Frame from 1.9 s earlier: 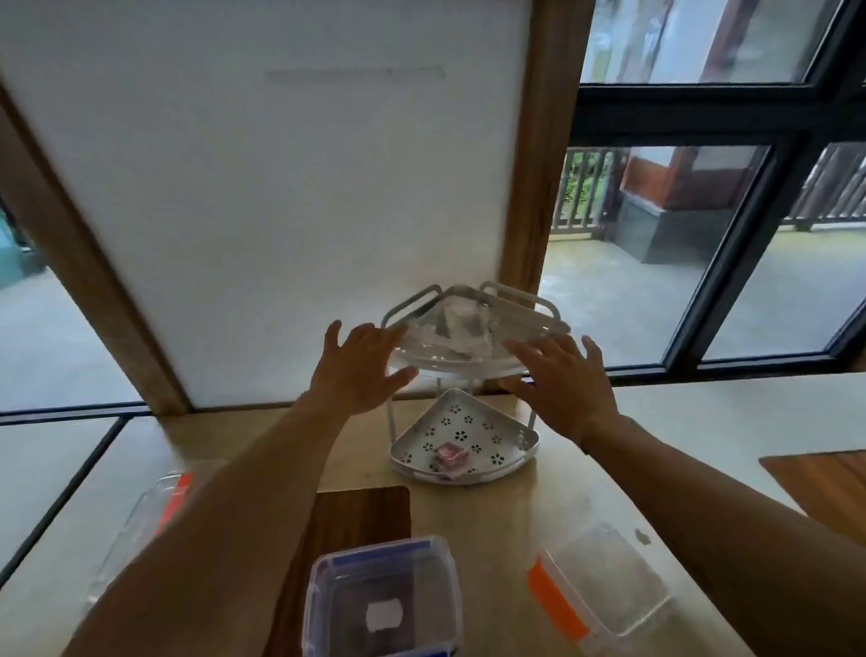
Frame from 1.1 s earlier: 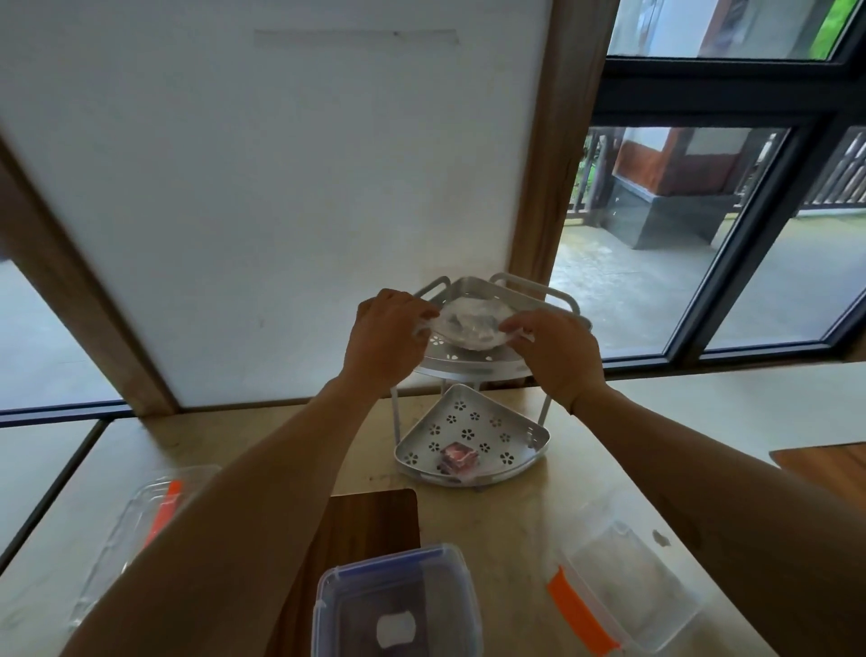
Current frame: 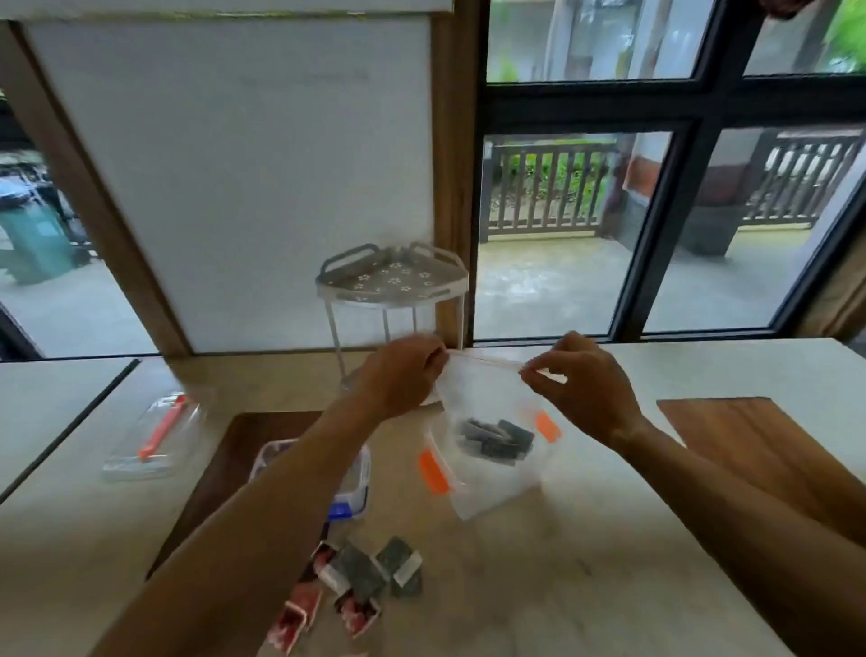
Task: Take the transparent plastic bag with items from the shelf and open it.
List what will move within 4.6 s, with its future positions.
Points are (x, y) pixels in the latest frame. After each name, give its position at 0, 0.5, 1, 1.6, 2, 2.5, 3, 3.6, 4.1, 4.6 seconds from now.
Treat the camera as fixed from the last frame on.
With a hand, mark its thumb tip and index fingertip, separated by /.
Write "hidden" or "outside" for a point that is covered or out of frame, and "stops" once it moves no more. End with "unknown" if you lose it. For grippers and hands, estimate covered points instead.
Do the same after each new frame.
large clear zip bag: (490, 427) (585, 584) (584, 609) (572, 596) (569, 589) (557, 589) (554, 565) (540, 533) (455, 459) (452, 471)
bunch of grey-green sachets: (495, 439) (584, 604) (583, 624) (566, 619) (565, 613) (556, 613) (547, 582) (544, 534) (457, 492) (445, 509)
left hand: (446, 358)/(441, 372) (530, 523)/(524, 528) (540, 550)/(534, 549) (565, 548)/(556, 567) (549, 552)/(553, 565) (540, 550)/(530, 571) (517, 545)/(502, 551) (472, 537)/(466, 522) (494, 533)/(458, 477) (443, 531)/(430, 494)
right hand: (527, 381)/(528, 377) (618, 555)/(608, 548) (591, 573)/(583, 573) (569, 563)/(575, 573) (558, 560)/(568, 570) (551, 547)/(570, 567) (583, 522)/(606, 533) (554, 505)/(566, 517) (488, 438)/(488, 457) (479, 448)/(496, 452)

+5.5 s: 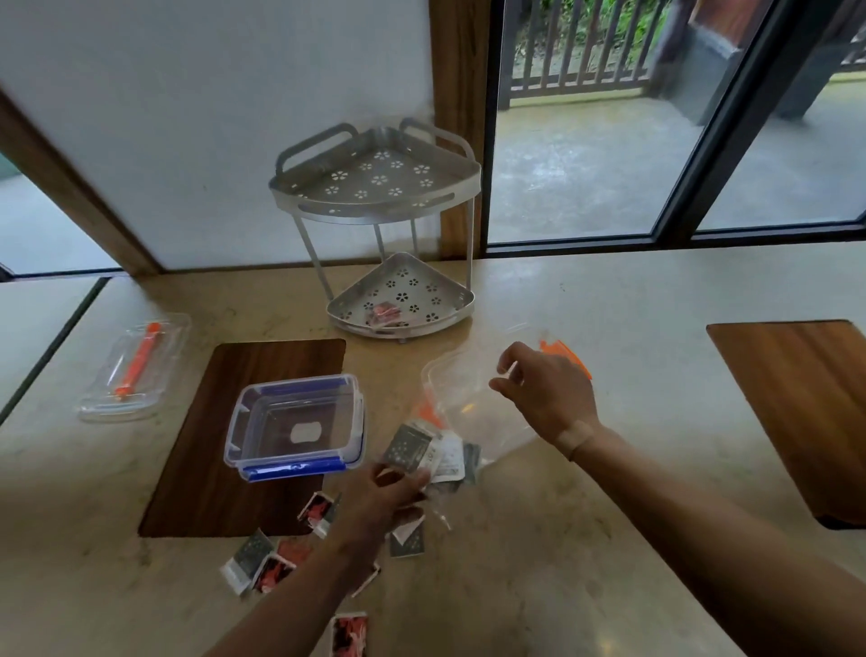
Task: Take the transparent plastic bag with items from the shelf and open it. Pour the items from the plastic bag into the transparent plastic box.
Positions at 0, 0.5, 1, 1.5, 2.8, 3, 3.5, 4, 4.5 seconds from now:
large clear zip bag: (457, 431) (435, 430) (444, 414) (440, 395) (578, 534) (652, 564) (752, 557) (738, 592) (736, 620)
bunch of grey-green sachets: (433, 455) (434, 430) (485, 406) (496, 414) stops
left hand: (431, 480)/(423, 468) (413, 446)/(409, 435) (419, 415)/(416, 405) (412, 398)/(407, 391) (562, 516)/(552, 469) (703, 565)/(703, 534) (787, 532)/(795, 530) (720, 551)/(714, 548) (705, 546)/(704, 532)
right hand: (492, 376)/(503, 369) (481, 378)/(493, 365) (494, 382)/(504, 377) (495, 381)/(508, 374) (637, 544)/(650, 531) (721, 577)/(741, 539) outside outside outside

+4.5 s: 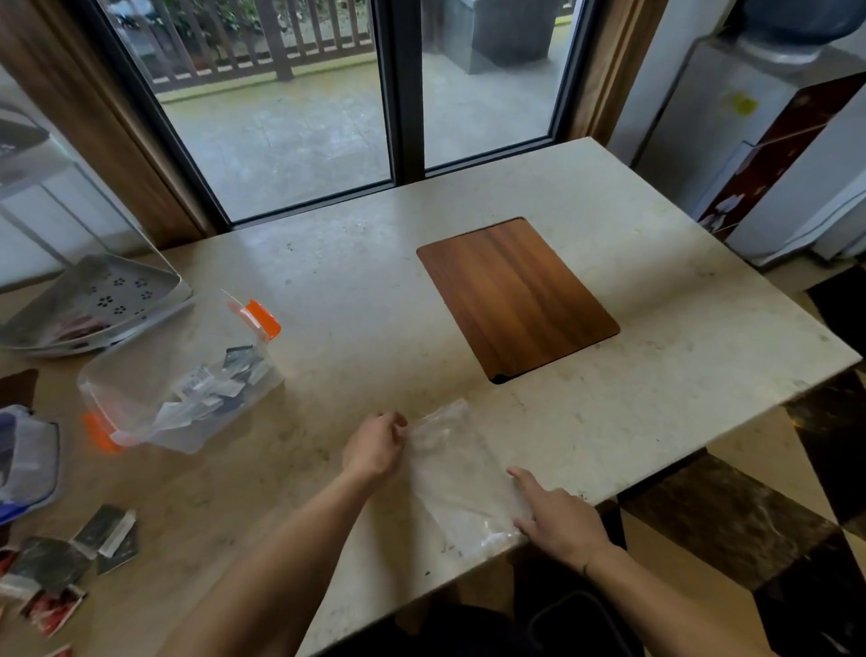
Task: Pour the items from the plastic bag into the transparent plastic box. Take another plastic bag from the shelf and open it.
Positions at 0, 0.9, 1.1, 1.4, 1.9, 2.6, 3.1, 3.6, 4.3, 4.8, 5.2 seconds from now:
large clear zip bag: (460, 481) (454, 426) (454, 426) (454, 426) hidden hidden hidden hidden hidden hidden hidden
small clear zip bag: (74, 329) (74, 329) (74, 329) (74, 329) (74, 329) (74, 329) (79, 328) (39, 320) outside outside outside
bunch of red sachets: (74, 329) (74, 329) (74, 329) (74, 329) (74, 329) (74, 329) (73, 321) (38, 323) outside outside hidden
left hand: (399, 434)/(404, 424) (104, 589)/(84, 561) outside outside outside outside (48, 348)/(44, 330) outside outside outside outside
right hand: (509, 511)/(510, 460) (245, 504)/(241, 445) (122, 575)/(119, 510) outside outside (55, 332)/(57, 308) (75, 332)/(73, 319) (5, 299)/(19, 301) outside outside outside

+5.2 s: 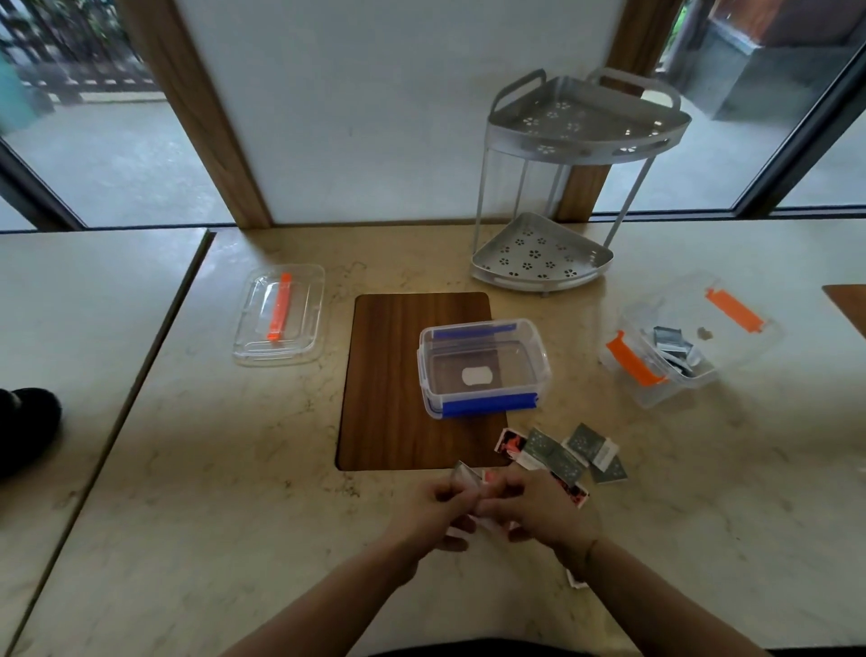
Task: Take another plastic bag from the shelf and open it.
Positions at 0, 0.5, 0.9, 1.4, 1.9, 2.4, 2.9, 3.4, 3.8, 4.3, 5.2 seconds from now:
small clear zip bag: (480, 512) (474, 505) (464, 507) (463, 500) (467, 490) (465, 478) (473, 459) (476, 413) (489, 387) (462, 361) (458, 354)
bunch of red sachets: hidden hidden hidden hidden hidden (467, 483) (469, 466) (479, 427) (490, 413) (469, 377) (463, 369)
left hand: (477, 484)/(486, 493) (469, 488)/(472, 502) (471, 481)/(472, 498) (466, 494)/(462, 495) (470, 487)/(465, 476) (460, 456)/(463, 439) (467, 438)/(467, 431) (470, 374)/(478, 360) (463, 406)/(471, 424) (462, 371)/(458, 394) (452, 347)/(449, 365)
right hand: (479, 503)/(480, 504) (479, 496)/(477, 501) (469, 521)/(464, 502) (465, 480)/(461, 488) (470, 476)/(472, 494) (476, 471)/(489, 485) (495, 453)/(510, 466) (475, 443)/(468, 422) (480, 405)/(483, 405) (463, 358)/(473, 357) (468, 336)/(467, 356)

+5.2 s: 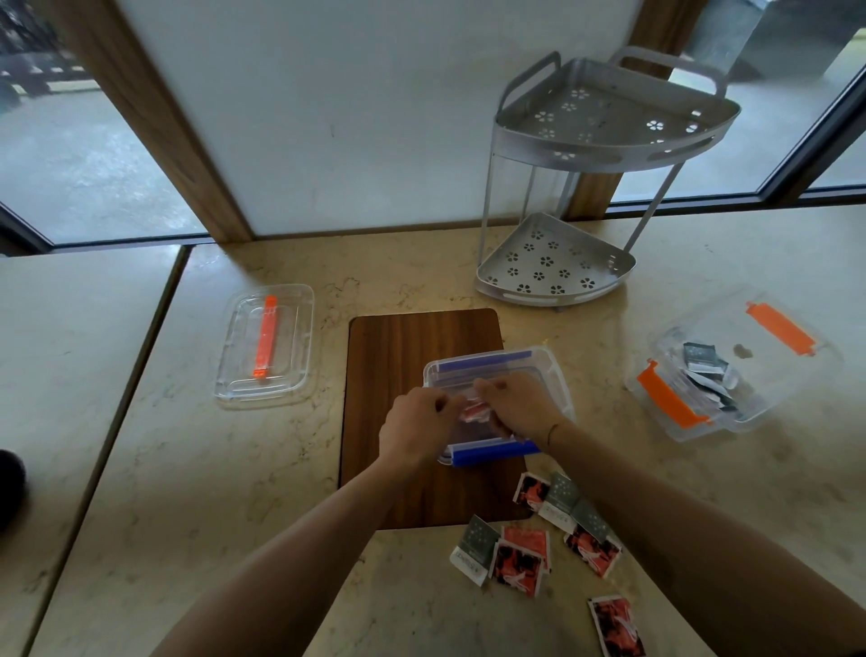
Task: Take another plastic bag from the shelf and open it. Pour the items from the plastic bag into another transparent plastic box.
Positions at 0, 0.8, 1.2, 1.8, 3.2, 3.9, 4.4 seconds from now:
small clear zip bag: (470, 406) (479, 399) (486, 393) (624, 453) outside outside outside
left hand: (462, 396)/(459, 418) (461, 368)/(457, 396) (455, 399)/(458, 435) (582, 415)/(592, 426) outside (702, 520)/(685, 514) (527, 545)/(527, 543)
right hand: (479, 379)/(479, 401) (494, 363)/(490, 384) (511, 398)/(507, 372) (684, 490)/(673, 465) outside (804, 548)/(797, 535) (670, 547)/(671, 535)

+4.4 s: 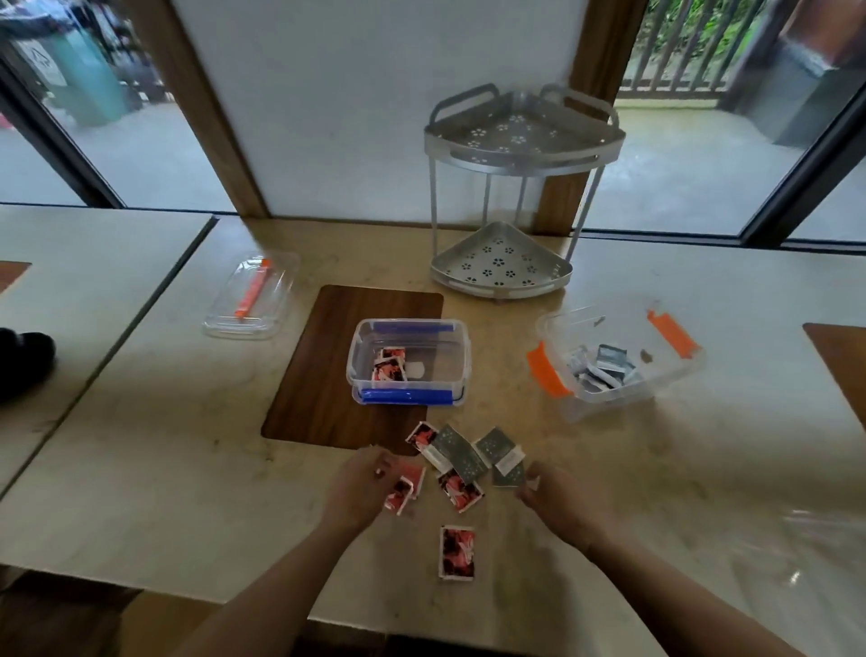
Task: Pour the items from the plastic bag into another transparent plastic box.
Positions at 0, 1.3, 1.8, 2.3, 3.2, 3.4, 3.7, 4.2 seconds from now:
green sachet with white label: (498, 448) (491, 445) (504, 454) (539, 459) (532, 493) (537, 494) (542, 492) (554, 488)
green sachet with white label: (461, 455) hidden (477, 470) (474, 469) (534, 479) (538, 480) (546, 478) (559, 473)
green sachet with white label: (440, 451) (440, 451) (440, 451) (440, 451) (452, 443) (454, 445) (454, 446) (530, 466)
left hand: (396, 463)/(398, 463) (489, 452)/(474, 440) (476, 451)/(473, 443) (464, 454)/(467, 453) (457, 446)/(443, 430) (453, 443)/(443, 423) (452, 441)/(448, 428) (523, 453)/(524, 454)
right hand: (510, 484)/(521, 481) (506, 441)/(506, 436) (517, 446)/(510, 436) (543, 457)/(544, 449) (530, 472)/(530, 466) (536, 473)/(535, 466) (543, 471)/(542, 463) (552, 460)/(546, 458)

